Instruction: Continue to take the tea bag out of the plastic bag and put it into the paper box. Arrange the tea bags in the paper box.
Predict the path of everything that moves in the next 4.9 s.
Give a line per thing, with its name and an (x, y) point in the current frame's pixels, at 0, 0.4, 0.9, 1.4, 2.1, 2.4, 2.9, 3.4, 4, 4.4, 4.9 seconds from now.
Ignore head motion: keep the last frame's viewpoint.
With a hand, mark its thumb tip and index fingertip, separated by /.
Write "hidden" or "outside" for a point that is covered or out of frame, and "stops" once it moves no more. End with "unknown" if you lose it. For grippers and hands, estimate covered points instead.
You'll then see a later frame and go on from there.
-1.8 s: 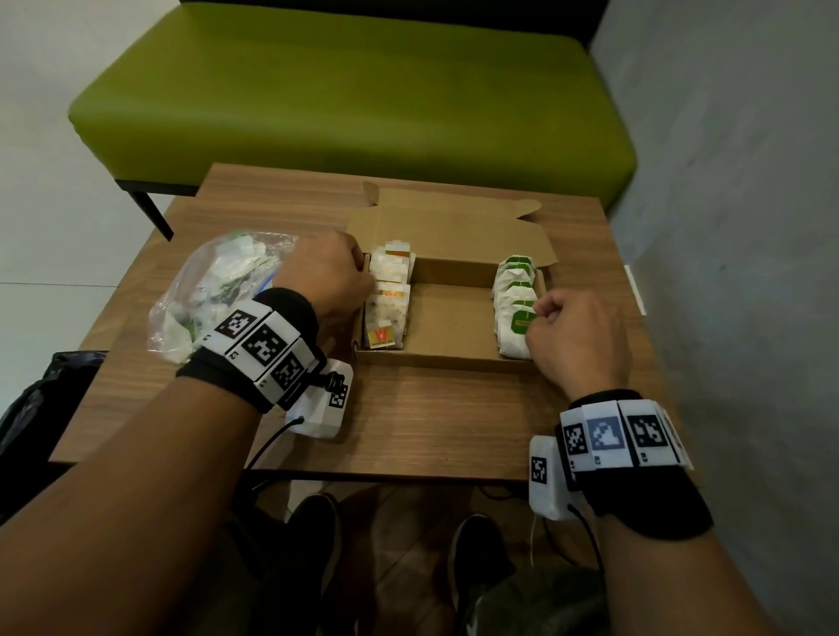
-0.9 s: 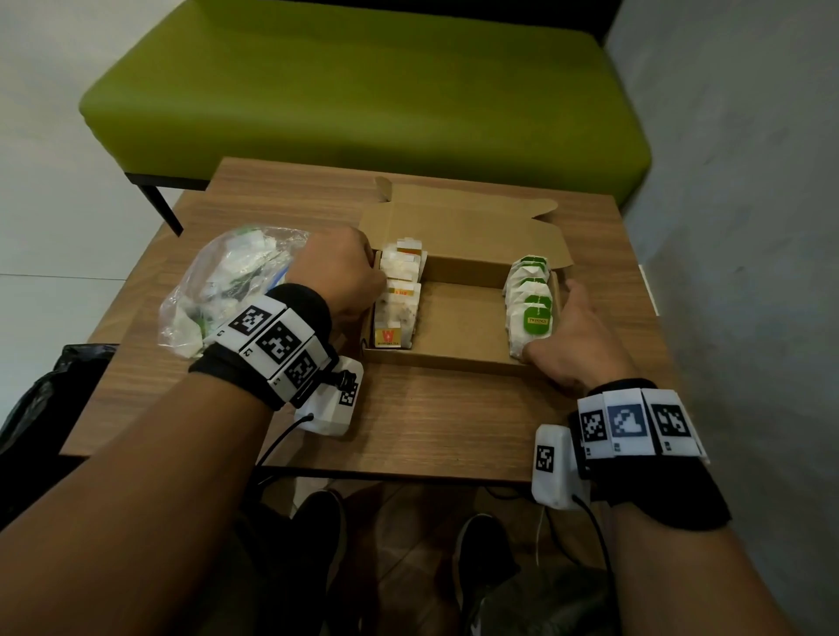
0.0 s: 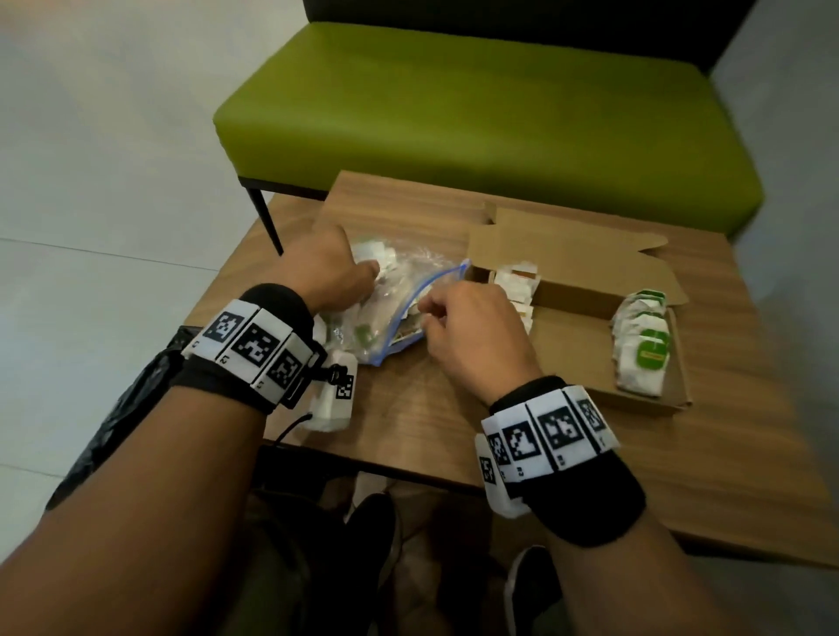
clear zip bag with blue seal: (391, 299) (386, 298) (398, 320) (386, 311) (412, 298) stops
bunch of white tea bags: hidden hidden hidden hidden (496, 241) (556, 266) (627, 293) (632, 315) (669, 303) (751, 314) (767, 332)
white tea bag with green tag: hidden hidden hidden hidden hidden hidden (646, 264) (641, 263) (626, 250) (658, 320) (674, 379)
left hand: (374, 261)/(342, 245) (343, 272)/(346, 283) (365, 304)/(377, 311) (345, 281)/(358, 284) (356, 212)/(346, 203) (538, 239)/(533, 223) (613, 275)/(612, 241) (603, 257)/(598, 248) (597, 255)/(597, 244) (622, 319)/(628, 314) (661, 390)/(628, 344)
right hand: (425, 310)/(422, 318) (377, 334)/(404, 302) (403, 302)/(409, 305) (414, 293)/(412, 291) (478, 249)/(491, 222) (529, 276)/(531, 248) (588, 302)/(583, 277) (595, 304)/(599, 282) (653, 292)/(660, 285) (733, 305)/(753, 304) (744, 324)/(760, 318)

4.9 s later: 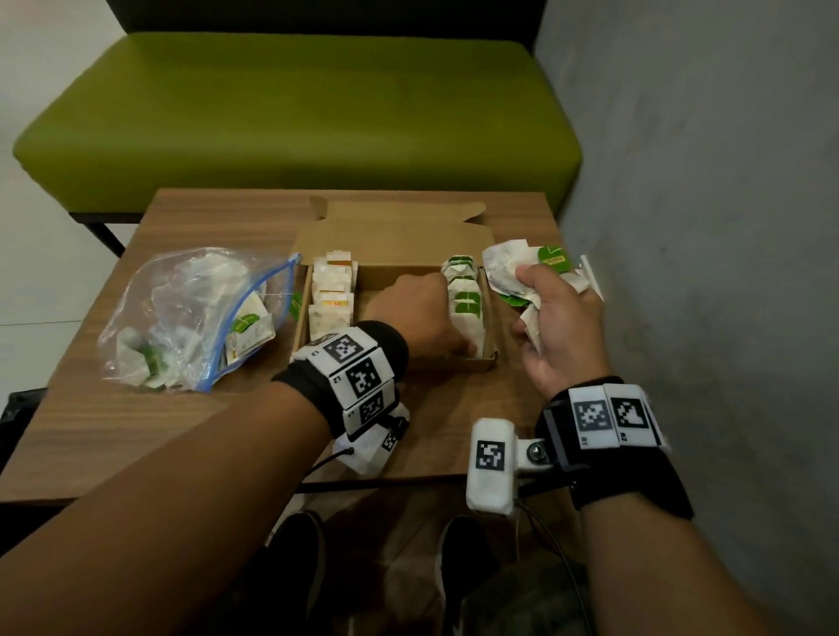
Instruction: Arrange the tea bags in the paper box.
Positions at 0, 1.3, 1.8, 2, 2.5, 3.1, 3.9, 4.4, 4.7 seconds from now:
bunch of white tea bags: (531, 275) (485, 290) (519, 287) (512, 299) (480, 299) (470, 299) (455, 302) (460, 296) (448, 303)
white tea bag with green tag: hidden (444, 272) (432, 261) (425, 248) (411, 249) (403, 237) (411, 262) (413, 255) (409, 241)
left hand: (476, 346)/(447, 311) (438, 267)/(437, 264) (409, 260)/(416, 256) (405, 251)/(411, 243) (403, 244)/(403, 246) (399, 247)/(415, 234) (383, 269)/(421, 231) (398, 235)/(414, 246) (393, 229)/(401, 231)
right hand: (514, 272)/(522, 264) (472, 273)/(463, 267) (512, 271)/(500, 270) (494, 281)/(502, 263) (463, 264)/(461, 269) (443, 282)/(431, 252) (419, 263)/(429, 270) (426, 266)/(421, 241) (408, 264)/(397, 260)

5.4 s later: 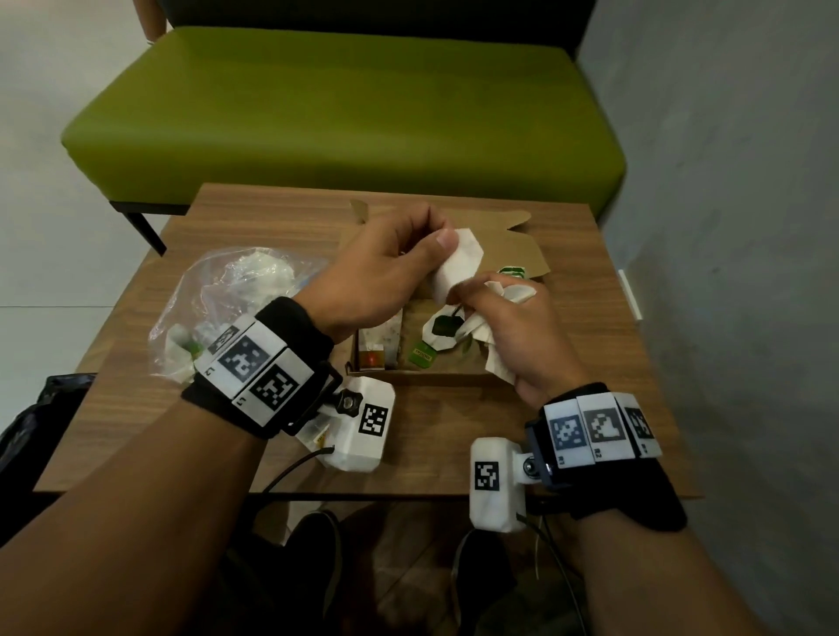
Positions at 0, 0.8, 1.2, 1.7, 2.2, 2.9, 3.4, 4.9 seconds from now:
bunch of white tea bags: (498, 315) (508, 330) (502, 312) (504, 311) (509, 304) (579, 326) (573, 330) (529, 322)
white tea bag with green tag: (458, 264) (436, 289) (439, 288) (441, 287) (458, 286) (512, 343) (525, 352) hidden
white tea bag with green tag: (442, 329) (442, 329) (442, 329) (442, 329) (442, 329) hidden hidden (474, 287)
left hand: (451, 232)/(453, 254) (441, 260)/(439, 267) (440, 257)/(448, 266) (445, 259)/(445, 270) (458, 282)/(457, 268) (507, 338)/(506, 335) (512, 331)/(512, 332) (468, 281)/(464, 264)
right hand: (456, 284)/(449, 292) (473, 273)/(452, 289) (451, 288)/(454, 292) (458, 294)/(457, 292) (470, 267)/(480, 271) (546, 289)/(548, 289) (540, 297)/(541, 298) (498, 281)/(499, 282)

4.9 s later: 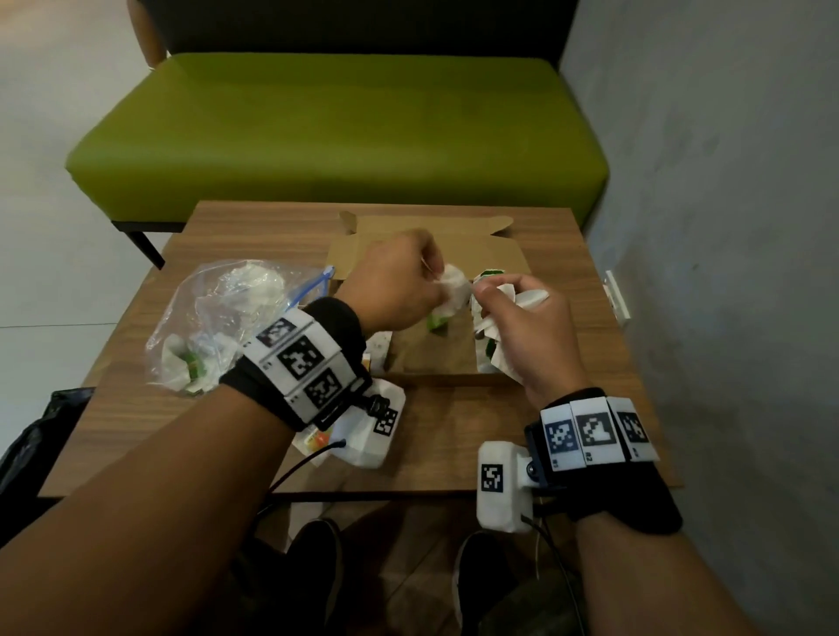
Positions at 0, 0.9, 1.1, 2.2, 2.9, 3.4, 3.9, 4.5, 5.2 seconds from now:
bunch of white tea bags: (506, 321) (476, 333) (476, 333) (477, 332) (475, 324) (485, 319) (455, 336) (486, 315) (488, 315)
white tea bag with green tag: (451, 290) (429, 271) (422, 265) (419, 311) (413, 281) (406, 287) (409, 249) (438, 282) (434, 301)
left hand: (447, 285)/(443, 269) (428, 259)/(437, 243) (420, 250)/(431, 231) (437, 297)/(440, 295) (419, 243)/(418, 268) (414, 269)/(415, 276) (401, 245)/(392, 241) (438, 281)/(450, 277) (437, 291)/(440, 300)
right hand: (476, 283)/(477, 285) (432, 316)/(435, 332) (436, 317)/(431, 327) (437, 318)/(432, 324) (439, 299)/(429, 313) (455, 286)/(445, 296) (417, 316)/(413, 329) (443, 276)/(434, 284) (455, 276)/(438, 277)

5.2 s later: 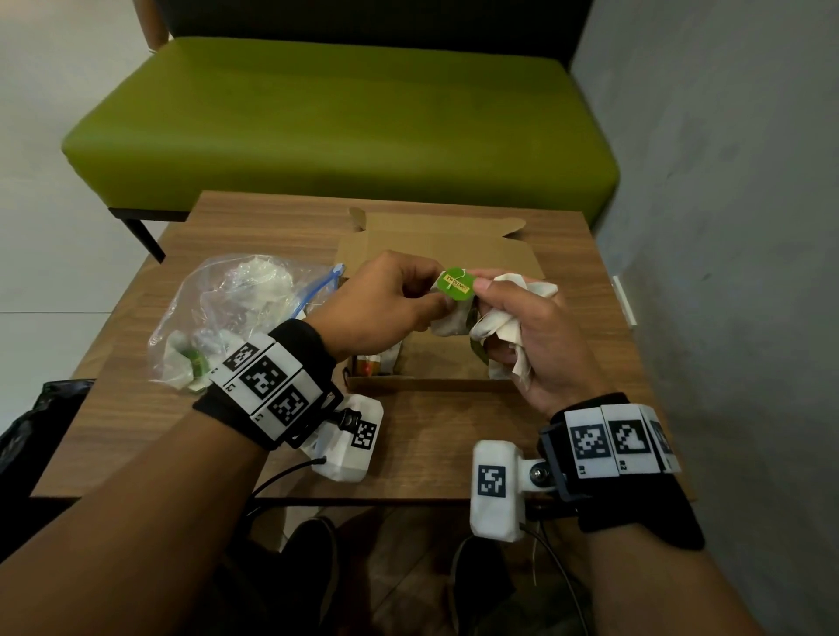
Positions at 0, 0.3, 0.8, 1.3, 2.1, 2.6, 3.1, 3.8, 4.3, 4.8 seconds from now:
bunch of white tea bags: (509, 321) (507, 318) (510, 323) (511, 330) (504, 320) (499, 315) (500, 312) (580, 317) (583, 323) (576, 324)
white tea bag with green tag: (452, 304) (452, 310) (450, 316) (457, 327) (440, 313) (440, 305) (437, 309) (509, 343) stops
left hand: (455, 294)/(456, 303) (459, 294)/(456, 305) (446, 308)/(454, 316) (452, 322)/(462, 334) (454, 282)/(459, 304) (453, 262)/(430, 286) (453, 276)/(450, 289) (497, 334)/(506, 321) (523, 369)/(511, 339) (515, 355)/(511, 332)
right hand: (476, 280)/(457, 280) (479, 281)/(458, 272) (481, 261)/(463, 303) (467, 277)/(457, 296) (460, 286)/(453, 274) (468, 282)/(461, 291) (462, 276)/(456, 274) (550, 269)/(541, 272) (555, 273)/(553, 275) (545, 277)/(543, 278)

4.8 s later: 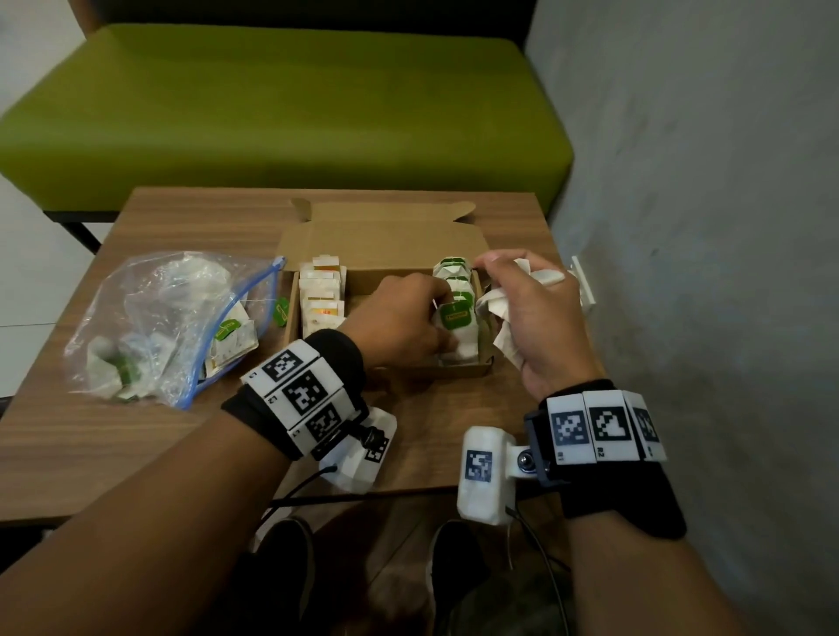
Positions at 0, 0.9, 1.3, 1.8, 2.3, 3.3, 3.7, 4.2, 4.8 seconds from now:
bunch of white tea bags: (514, 304) (459, 302) (440, 302) (453, 304) (424, 327) (438, 299) (439, 295) (436, 297) (426, 300)
white tea bag with green tag: (458, 328) (449, 351) stops
white tea bag with green tag: hidden hidden hidden (376, 268) (370, 220) (384, 297) (389, 312) (378, 295) (381, 297)
left hand: (461, 340)/(455, 317) (435, 236)/(426, 254) (433, 287)/(415, 283) (382, 250)/(390, 243) (359, 205)/(365, 211) (382, 271)/(392, 280) (388, 285)/(391, 306) (380, 281)/(378, 306) (378, 267)/(367, 261)
right hand: (481, 258)/(478, 260) (484, 229)/(432, 266) (429, 248)/(419, 266) (430, 284)/(410, 244) (385, 280)/(368, 309) (402, 272)/(400, 260) (409, 268)/(393, 256) (407, 274)/(390, 263) (386, 277)/(386, 264)

